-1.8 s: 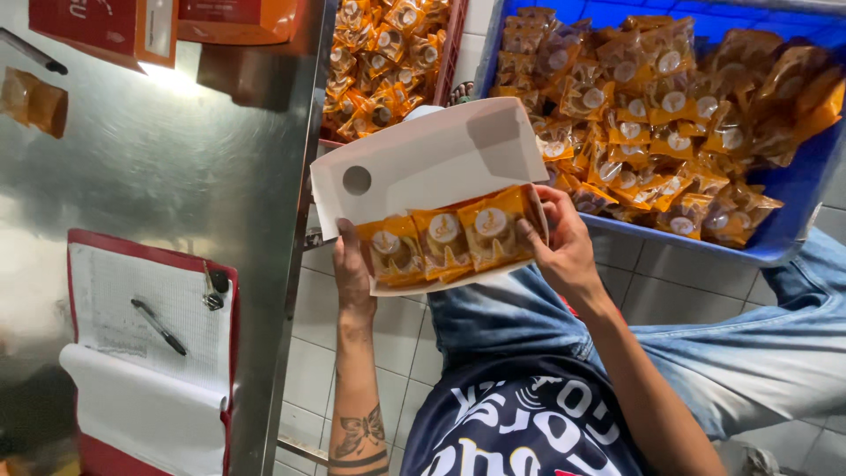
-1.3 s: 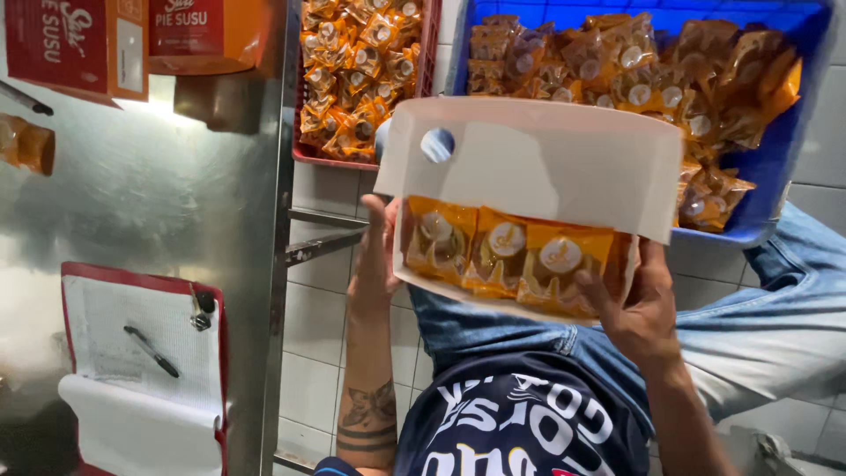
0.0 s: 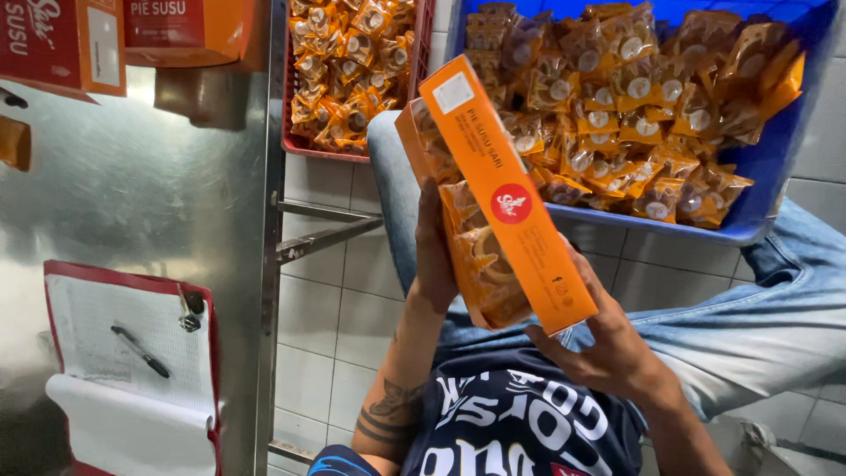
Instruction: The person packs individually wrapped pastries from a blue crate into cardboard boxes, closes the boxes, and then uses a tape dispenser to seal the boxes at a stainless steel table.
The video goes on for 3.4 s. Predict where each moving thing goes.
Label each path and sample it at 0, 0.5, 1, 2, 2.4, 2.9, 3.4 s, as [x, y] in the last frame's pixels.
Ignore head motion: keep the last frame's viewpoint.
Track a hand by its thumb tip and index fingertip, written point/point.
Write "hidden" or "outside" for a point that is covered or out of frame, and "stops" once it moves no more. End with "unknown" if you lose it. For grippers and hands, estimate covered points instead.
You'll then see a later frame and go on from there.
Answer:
red and orange Pie Susu box: [496, 198] [472, 212] [477, 261] [90, 81] outside outside outside
left hand: [431, 183]/[484, 170] [428, 208]/[473, 186] [397, 194]/[368, 160] [30, 78]/[10, 20] outside outside outside
right hand: [528, 327]/[540, 259] [501, 340]/[527, 275] [521, 348]/[521, 328] [542, 278]/[578, 230] [536, 281]/[565, 233] [530, 274]/[538, 232] [551, 271]/[555, 232]

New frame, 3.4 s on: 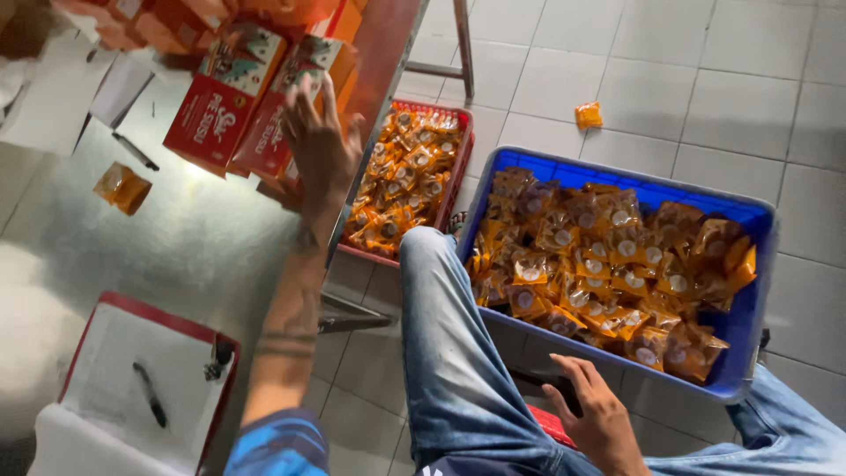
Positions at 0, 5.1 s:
right hand: [547, 392]/[553, 356] outside

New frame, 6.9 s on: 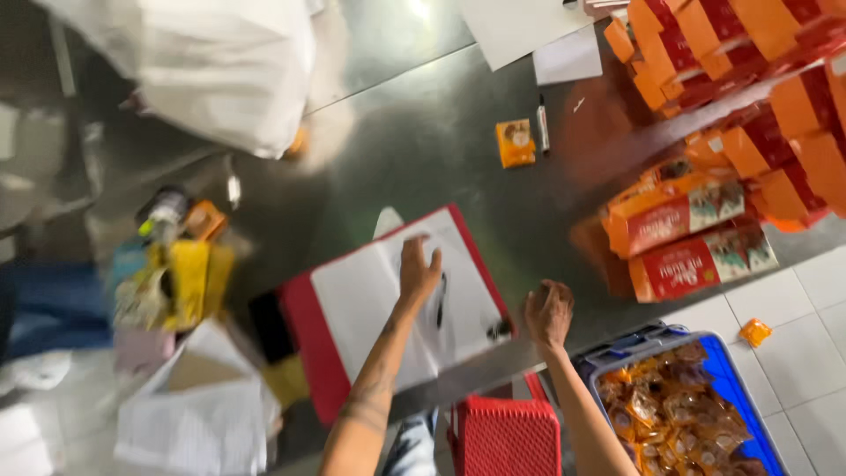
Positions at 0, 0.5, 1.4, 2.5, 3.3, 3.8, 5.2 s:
stack of flat white box blanks: hidden hidden outside [543, 32] [489, 72] [480, 332] [493, 228]
left hand: [441, 250]/[431, 235] [447, 142]/[420, 115] [461, 144]/[435, 116] [459, 153]/[435, 125] [466, 139]/[441, 119] [459, 144]/[435, 119] [463, 303]/[455, 307]
right hand: [535, 294]/[548, 282] [542, 73]/[539, 82] outside/[654, 1] [515, 53]/[540, 66] [519, 96]/[534, 96] [489, 437]/[498, 432] outside

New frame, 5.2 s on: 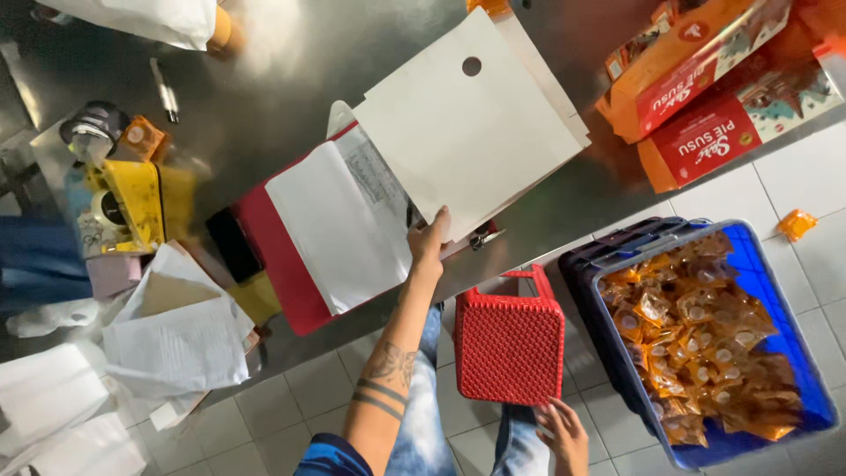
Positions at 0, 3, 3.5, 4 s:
stack of flat white box blanks: [469, 126] outside stops
black handheld labeler with neon roll: [93, 130] [93, 130] [90, 111] [28, 86]
left hand: [444, 208]/[438, 216] [114, 168]/[47, 171] [120, 120]/[69, 99] [104, 148]/[46, 156]

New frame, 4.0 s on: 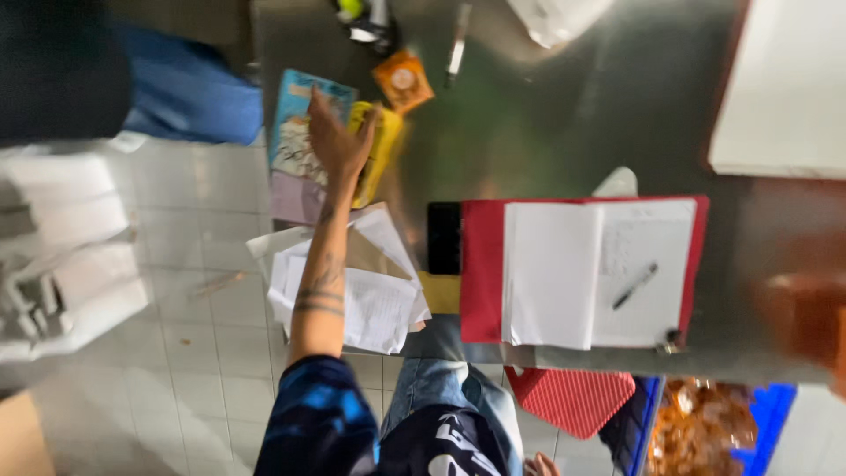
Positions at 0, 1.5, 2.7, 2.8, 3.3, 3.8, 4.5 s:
red folder with papers: [582, 272] [575, 272] [567, 232] [536, 201] [482, 138] stops
yellow tape dispenser: [373, 152] [373, 152] [373, 152] [373, 152] [373, 152] [347, 136] [502, 279]
left hand: [377, 108]/[313, 85] [504, 344]/[494, 352] [543, 243]/[519, 239] [517, 222]/[492, 219] [390, 169]/[352, 167] [363, 178]/[330, 169] [504, 330]/[475, 300]
right hand: [539, 450]/[537, 449] [610, 292]/[629, 282] [585, 280]/[577, 270] [598, 288]/[592, 277] [630, 338]/[624, 331] [612, 438]/[613, 434] [630, 434]/[633, 425]

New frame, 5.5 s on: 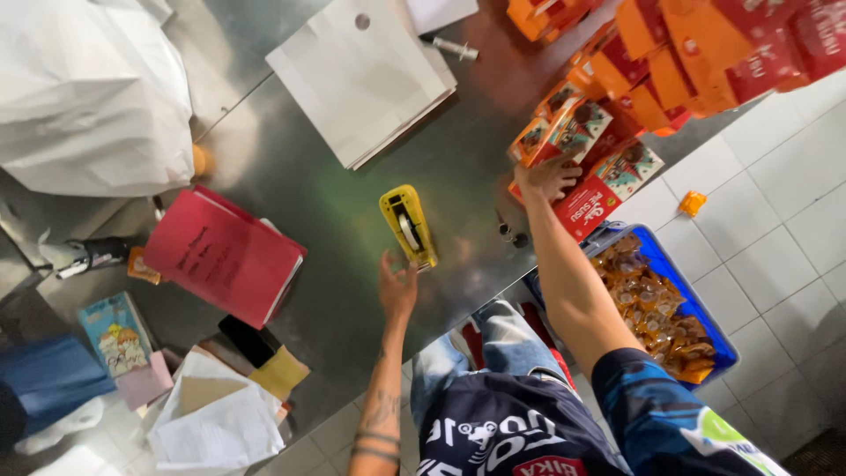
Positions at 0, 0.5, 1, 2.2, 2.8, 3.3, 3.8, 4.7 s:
red and orange Pie Susu box: [568, 143] [453, 266] [387, 332] [336, 312] [342, 312] [360, 307] [328, 287] [355, 293]
left hand: [413, 261]/[385, 252] [432, 298]/[433, 278] [389, 331]/[369, 308] [381, 313]/[357, 287] [384, 307]/[360, 287] [386, 311]/[360, 290] [361, 294]/[333, 289] [377, 323]/[354, 308]
right hand: [538, 162]/[580, 149] [475, 305]/[476, 230] [446, 343]/[424, 292] [413, 257]/[421, 264] [390, 292]/[398, 306] [408, 274]/[406, 294] [424, 258]/[430, 254] [390, 298]/[400, 299]

